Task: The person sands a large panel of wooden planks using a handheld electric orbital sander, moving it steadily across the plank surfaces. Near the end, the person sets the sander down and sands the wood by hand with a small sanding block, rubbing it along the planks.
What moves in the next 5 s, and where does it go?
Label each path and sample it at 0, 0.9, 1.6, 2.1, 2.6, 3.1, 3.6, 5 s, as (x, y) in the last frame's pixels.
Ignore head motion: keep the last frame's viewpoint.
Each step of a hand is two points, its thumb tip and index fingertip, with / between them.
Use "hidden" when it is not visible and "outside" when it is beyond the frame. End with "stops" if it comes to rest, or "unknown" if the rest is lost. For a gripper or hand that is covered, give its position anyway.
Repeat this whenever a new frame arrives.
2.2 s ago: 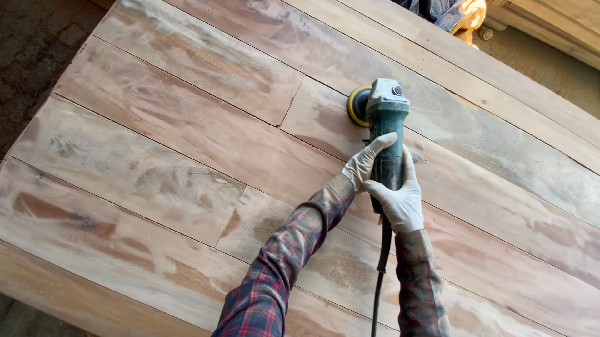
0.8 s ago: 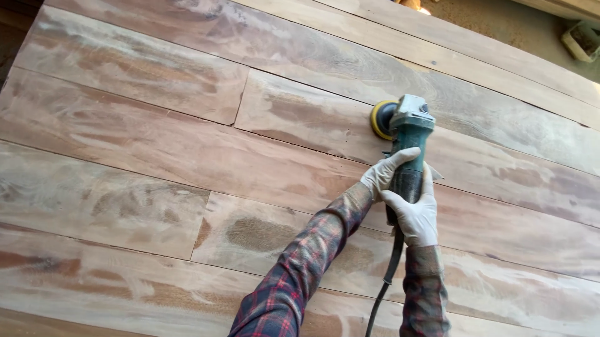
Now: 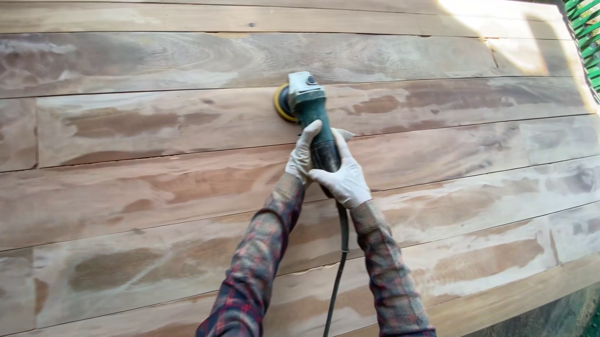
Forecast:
teal electric sander with yellow disc: (312, 117) (407, 110) (422, 133) (380, 139) (413, 143) (409, 138) (324, 154) (294, 165)
left hand: (314, 121)/(341, 132) (410, 114)/(418, 123) (428, 139)/(435, 146) (387, 149)/(401, 154) (421, 151)/(427, 157) (417, 143)/(422, 151) (331, 161)/(345, 166) (296, 172)/(311, 177)
right hand: (309, 173)/(331, 128) (403, 156)/(422, 120) (418, 184)/(437, 146) (384, 194)/(400, 151) (412, 195)/(428, 158) (404, 188)/(421, 151) (321, 211)/(340, 169) (284, 220)/(311, 179)

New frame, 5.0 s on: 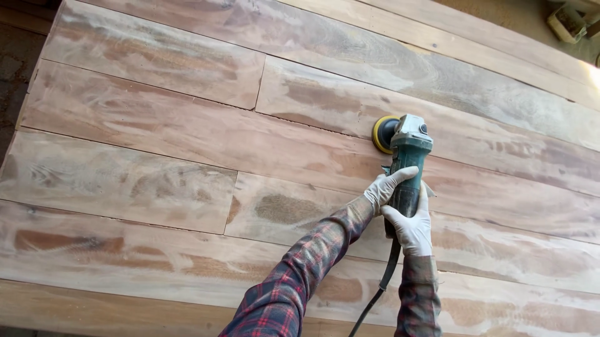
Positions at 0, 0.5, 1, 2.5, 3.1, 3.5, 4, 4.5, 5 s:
teal electric sander with yellow disc: (408, 162) (339, 123) (324, 90) (350, 103) (377, 121) (299, 107) (369, 116) (356, 103) (294, 87)
left hand: (413, 169)/(417, 179) (344, 132)/(358, 142) (327, 100)/(343, 108) (357, 112)/(367, 119) (381, 131)/(387, 142) (302, 118)/(320, 128) (375, 123)/(380, 134) (360, 111)/(368, 121) (293, 99)/(308, 98)
right hand: (384, 209)/(417, 180) (326, 176)/(355, 136) (319, 152)/(342, 105) (338, 160)/(363, 120) (354, 174)/(387, 143) (290, 166)/(320, 122) (347, 168)/(375, 131) (335, 158)/(364, 124) (283, 150)/(312, 100)

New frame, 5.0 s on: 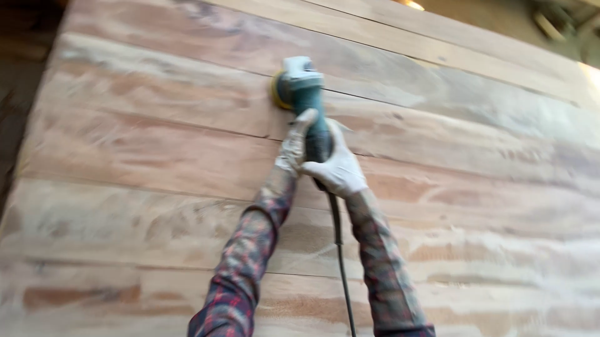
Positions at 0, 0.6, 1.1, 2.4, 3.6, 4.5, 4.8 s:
teal electric sander with yellow disc: (307, 105) (370, 116) (476, 143) (479, 145) (547, 165) (579, 166) (551, 156)
left hand: (307, 116)/(318, 115) (371, 121)/(378, 127) (482, 147)/(481, 153) (484, 151)/(481, 154) (559, 175)/(547, 177) (587, 172)/(575, 180) (559, 163)/(548, 169)
right hand: (302, 168)/(326, 117) (369, 175)/(385, 129) (469, 194)/(483, 160) (480, 198)/(490, 160) (548, 216)/(555, 181) (573, 208)/(582, 180) (545, 202)/(555, 172)

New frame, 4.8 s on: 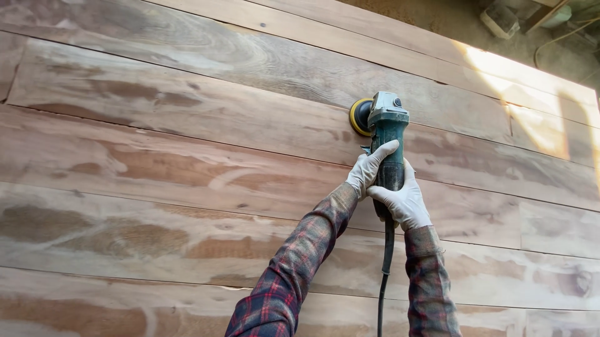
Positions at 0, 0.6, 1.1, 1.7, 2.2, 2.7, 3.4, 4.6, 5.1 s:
teal electric sander with yellow disc: (387, 138) (267, 110) (184, 99) (269, 116) (328, 128) (410, 156) (355, 139) (197, 106) (322, 131)
left hand: (393, 145)/(396, 154) (271, 114)/(286, 123) (185, 104)/(216, 112) (273, 119)/(288, 124) (332, 133)/(342, 139) (417, 161)/(418, 172) (360, 142)/(365, 153) (198, 115)/(227, 121) (325, 137)/(335, 147)
right hand: (371, 191)/(396, 156) (254, 169)/(286, 128) (182, 168)/(213, 116) (260, 180)/(288, 132) (316, 191)/(342, 146) (391, 205)/(414, 174) (337, 194)/(362, 158) (200, 180)/(224, 122) (302, 189)/(330, 150)

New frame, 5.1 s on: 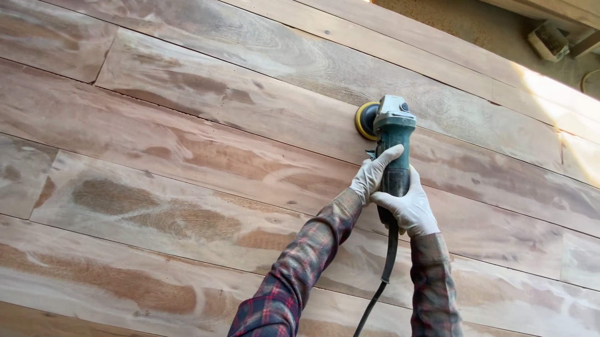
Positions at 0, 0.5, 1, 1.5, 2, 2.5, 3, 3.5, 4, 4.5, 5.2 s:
teal electric sander with yellow disc: (394, 142) (338, 122) (269, 98) (408, 141) (391, 140) (293, 106) (346, 120) (435, 149) (424, 149) (343, 120) (269, 113)
left hand: (397, 148)/(401, 159) (341, 127)/(351, 137) (270, 105)/(287, 114) (412, 146)/(414, 159) (395, 145)/(398, 158) (296, 111)/(311, 119) (349, 125)/(360, 136) (439, 156)/(439, 168) (429, 155)/(430, 166) (346, 125)/(355, 135) (268, 120)/(287, 130)
right hand: (374, 195)/(399, 161) (325, 180)/(352, 142) (267, 163)/(290, 118) (386, 192)/(410, 161) (370, 191)/(396, 160) (288, 168)/(312, 126) (335, 178)/(358, 140) (415, 200)/(437, 172) (405, 199)/(429, 170) (332, 178)/(357, 143) (347, 119)/(369, 99)

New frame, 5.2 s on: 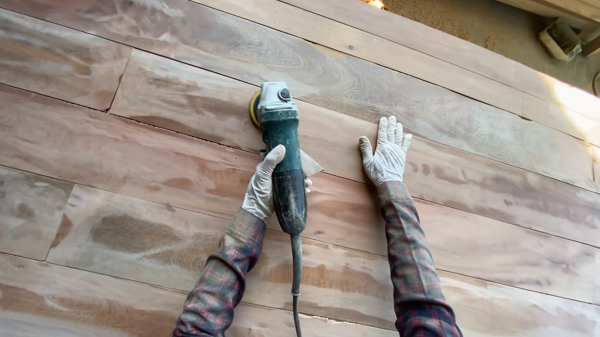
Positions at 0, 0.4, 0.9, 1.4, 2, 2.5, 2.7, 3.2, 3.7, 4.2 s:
teal electric sander with yellow disc: (280, 139) (369, 157) (442, 177) (430, 169) (409, 158) (386, 150) (375, 146) (337, 131) (308, 123) (381, 138)
left hand: (279, 147)/(299, 155) (372, 168)/(380, 178) (448, 188)/(450, 198) (436, 179)/(438, 188) (415, 169)/(419, 176) (393, 160)/(399, 167) (380, 155)/(387, 163) (342, 138)/(352, 147) (310, 129)/(326, 139) (385, 145)/(389, 154)
right hand: (361, 138)/(385, 117) (394, 197)/(391, 196) (429, 226)/(442, 208) (418, 221)/(431, 200) (398, 213)/(412, 190) (376, 206)/(392, 181) (364, 202)/(381, 176) (330, 188)/(347, 165) (301, 182)/(322, 156) (367, 192)/(383, 172)

